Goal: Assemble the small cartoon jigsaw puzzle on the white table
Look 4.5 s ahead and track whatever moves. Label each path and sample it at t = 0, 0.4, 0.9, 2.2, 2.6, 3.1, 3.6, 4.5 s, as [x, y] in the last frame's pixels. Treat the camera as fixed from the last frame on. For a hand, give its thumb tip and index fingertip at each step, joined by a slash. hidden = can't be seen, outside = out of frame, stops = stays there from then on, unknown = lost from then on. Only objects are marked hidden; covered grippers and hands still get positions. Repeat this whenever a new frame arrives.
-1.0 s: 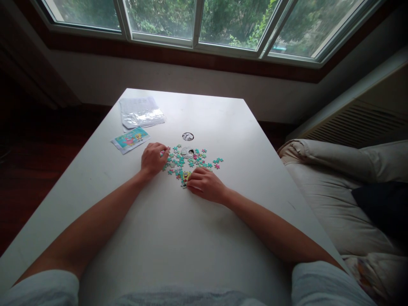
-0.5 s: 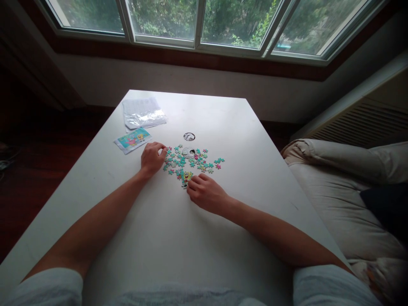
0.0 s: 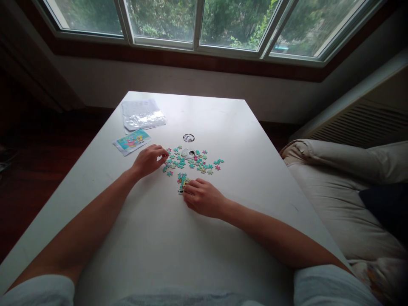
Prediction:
teal and pink puzzle piece: hidden hidden [166, 165] [164, 166] [165, 164] [164, 164] [176, 177] [176, 183]
left hand: [167, 157]/[168, 158] [169, 161]/[170, 162] [167, 164]/[168, 165] [164, 168]/[167, 166] [164, 166]/[168, 164] [164, 167]/[166, 167] [174, 176]/[174, 176] [174, 184]/[173, 183]
right hand: [186, 199]/[190, 199] [185, 192]/[186, 193] [189, 184]/[190, 187] [188, 187]/[189, 188] stops

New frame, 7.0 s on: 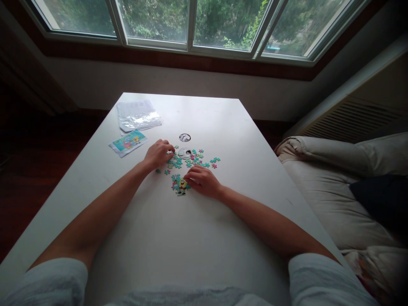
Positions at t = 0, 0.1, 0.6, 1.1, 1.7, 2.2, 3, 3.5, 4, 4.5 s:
partly assembled cartoon puzzle: [181, 184] [181, 185] [181, 185] [181, 185] [181, 185] [181, 185] [193, 186] [194, 188] [193, 190] [190, 188]
teal puzzle piece: hidden hidden [172, 157] [171, 157] [172, 158] [190, 163] [187, 166] [185, 175] [185, 176] [182, 176]
left hand: [173, 154]/[175, 154] [173, 155]/[175, 154] [170, 157]/[172, 157] [170, 158]/[172, 158] [171, 158]/[171, 158] [190, 165]/[187, 164] [186, 205]/[193, 191] [186, 205]/[192, 194] [186, 205]/[191, 195] [182, 200]/[188, 191]
right hand: [187, 180]/[185, 182] [187, 179]/[184, 181] [188, 176]/[186, 178] [189, 175]/[187, 178] [189, 176]/[186, 178] [191, 164]/[192, 164] [187, 167]/[188, 166] [187, 175]/[185, 175] [186, 174]/[186, 176] [187, 167]/[185, 169]

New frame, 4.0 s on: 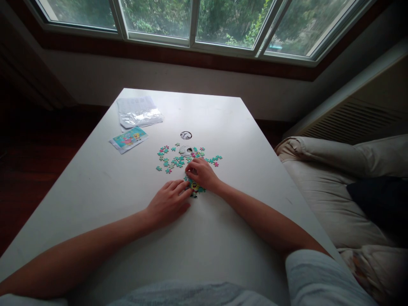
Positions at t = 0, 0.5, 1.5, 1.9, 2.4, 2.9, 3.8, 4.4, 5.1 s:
partly assembled cartoon puzzle: [195, 187] [192, 185] [185, 181] [187, 182] [189, 183] [188, 183] [189, 185] [191, 184] [192, 182]
teal puzzle piece: hidden [181, 159] [179, 157] [180, 159] [182, 169] [181, 170] [181, 172] [181, 172] hidden
left hand: [188, 202]/[193, 192] [184, 198]/[190, 189] [181, 194]/[183, 186] [180, 196]/[185, 188] [181, 196]/[185, 189] [182, 196]/[186, 190] [182, 195]/[187, 185] [184, 198]/[191, 188] [186, 199]/[194, 185]
right hand: [188, 172]/[188, 173] [189, 165]/[188, 167] [178, 159]/[177, 157] [179, 159]/[177, 160] [184, 169]/[181, 169] [183, 169]/[182, 171] [194, 154]/[192, 156] [201, 156]/[200, 157] [196, 164]/[195, 163]

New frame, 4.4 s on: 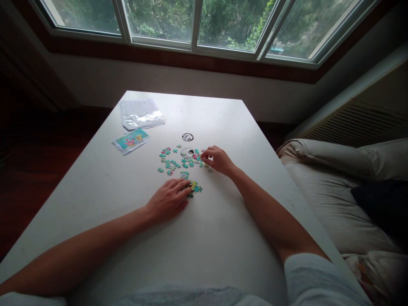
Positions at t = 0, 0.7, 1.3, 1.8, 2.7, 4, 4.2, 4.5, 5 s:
teal patterned puzzle piece: hidden [196, 162] [197, 163] [195, 163] [190, 176] stops
left hand: [186, 200]/[193, 191] [188, 201]/[196, 187] [179, 184]/[185, 180] [178, 185]/[186, 178] [182, 191]/[190, 191] [186, 207]/[189, 197] [184, 203]/[186, 195] stops
right hand: [203, 159]/[202, 160] [198, 166]/[197, 165] [199, 166]/[198, 165] [199, 163]/[195, 165] [192, 177]/[189, 178] stops

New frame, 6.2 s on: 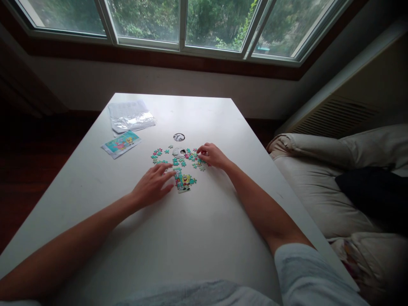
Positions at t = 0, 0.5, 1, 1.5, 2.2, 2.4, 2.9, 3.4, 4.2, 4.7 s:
pink puzzle piece: [187, 156] [187, 156] [186, 156] [186, 157] [188, 159] [188, 159] [189, 159] [187, 157] [181, 165] [175, 167]
left hand: [172, 183]/[178, 174] [169, 168]/[169, 153] [173, 161]/[174, 147] [175, 167]/[178, 153] [171, 161]/[174, 154] [171, 161]/[174, 154] [173, 165]/[175, 163] [177, 170]/[180, 168] [180, 167]/[183, 164] [173, 168]/[179, 166]
right hand: [200, 156]/[198, 155] [199, 151]/[198, 151] [189, 163]/[186, 156] [189, 164]/[186, 162] [188, 163]/[188, 161] [188, 161]/[188, 161] [190, 160]/[188, 160] [189, 161]/[188, 156] [184, 166]/[187, 162] [189, 163]/[189, 161]

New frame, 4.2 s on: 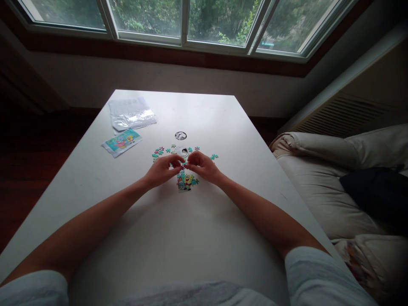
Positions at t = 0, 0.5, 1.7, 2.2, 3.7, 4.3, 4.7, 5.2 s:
pink puzzle piece: [183, 165] [176, 167] [172, 177] [172, 177] [172, 177] hidden hidden hidden
pink and teal patterned puzzle piece: [157, 151] [157, 151] [155, 151] [151, 149] [178, 172] [182, 173] [183, 171] [185, 165]
left hand: [182, 168]/[185, 164] [175, 168]/[180, 166] [154, 149]/[157, 149] [150, 149]/[153, 146] [177, 173]/[176, 174] [181, 172]/[178, 170] [182, 170]/[179, 169] [184, 166]/[181, 168]
right hand: [186, 167]/[189, 162] [191, 163]/[191, 161] [202, 153]/[202, 152] [202, 153]/[202, 152] [191, 167]/[190, 169] [186, 173]/[186, 173] [184, 173]/[187, 174] [187, 167]/[189, 168]

